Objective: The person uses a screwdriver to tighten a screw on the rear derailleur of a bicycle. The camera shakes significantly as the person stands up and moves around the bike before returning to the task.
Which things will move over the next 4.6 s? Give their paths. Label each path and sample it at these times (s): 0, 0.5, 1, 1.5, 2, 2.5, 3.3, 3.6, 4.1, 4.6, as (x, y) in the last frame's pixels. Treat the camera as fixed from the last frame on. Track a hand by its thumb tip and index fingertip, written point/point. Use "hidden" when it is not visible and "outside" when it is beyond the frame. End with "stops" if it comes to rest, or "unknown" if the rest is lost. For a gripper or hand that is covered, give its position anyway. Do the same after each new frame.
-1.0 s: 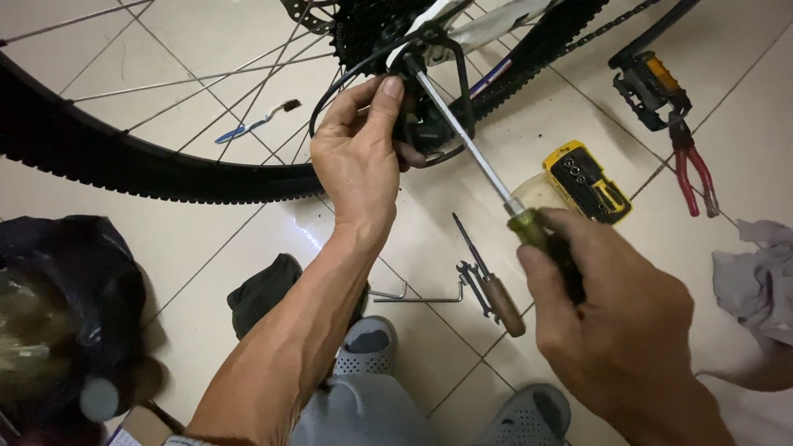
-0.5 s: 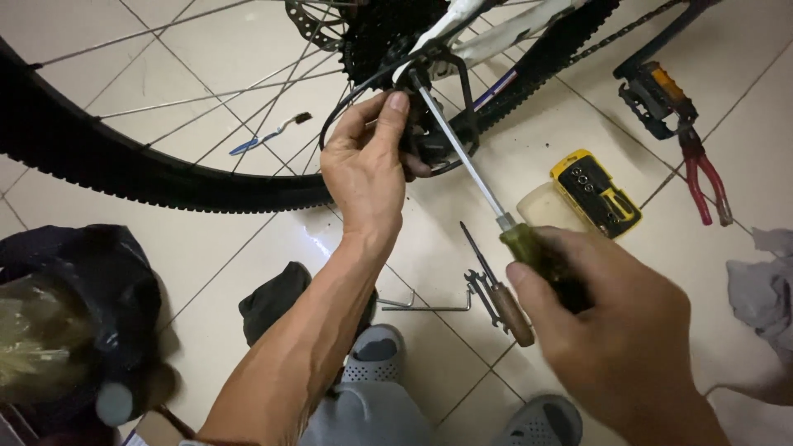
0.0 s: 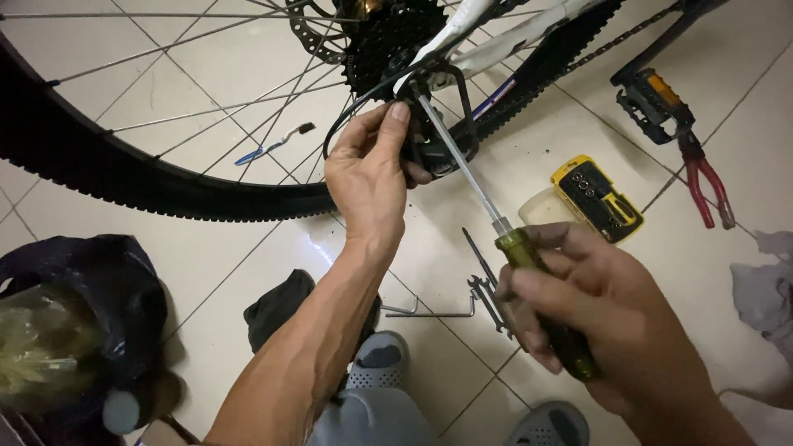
long screwdriver with green handle: (506, 232) (510, 234) (508, 229) (531, 229) (522, 228) (534, 224) (550, 219) (542, 224) (558, 218) (555, 214)
left hand: (398, 108)/(401, 109) (399, 104)/(404, 111) (402, 101)/(408, 108) (471, 115)/(467, 107) (467, 102)/(464, 92) (464, 104)/(466, 90) (488, 111)/(504, 124) (485, 119)/(497, 141) (489, 113)/(504, 131) (482, 108)/(491, 124)
right hand: (514, 283)/(509, 260) (535, 268)/(516, 254) (531, 257)/(516, 245) (542, 265)/(535, 244) (534, 270)/(526, 239) (545, 284)/(576, 229) (565, 274)/(589, 233) (576, 265)/(573, 241) (570, 261)/(569, 246) (569, 244)/(577, 254)

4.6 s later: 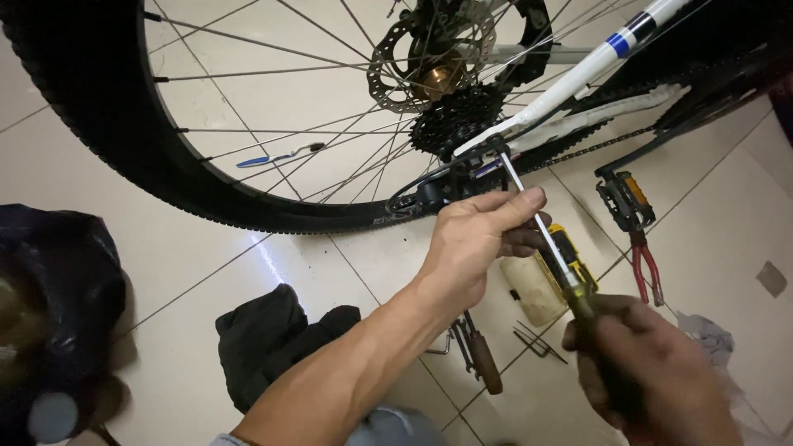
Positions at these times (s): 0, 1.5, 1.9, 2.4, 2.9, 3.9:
long screwdriver with green handle: (572, 285) (565, 286) (565, 288) (560, 288) (554, 290) (560, 288)
left hand: (541, 195)/(540, 206) (532, 188)/(532, 200) (535, 192)/(536, 199) (525, 209)/(525, 201) (479, 164)/(492, 130) (499, 171)/(497, 134)
right hand: (587, 313)/(582, 320) (548, 346)/(592, 306) (584, 323)/(562, 312) (570, 323)/(557, 304) (559, 324)/(549, 336) (576, 309)/(553, 321)

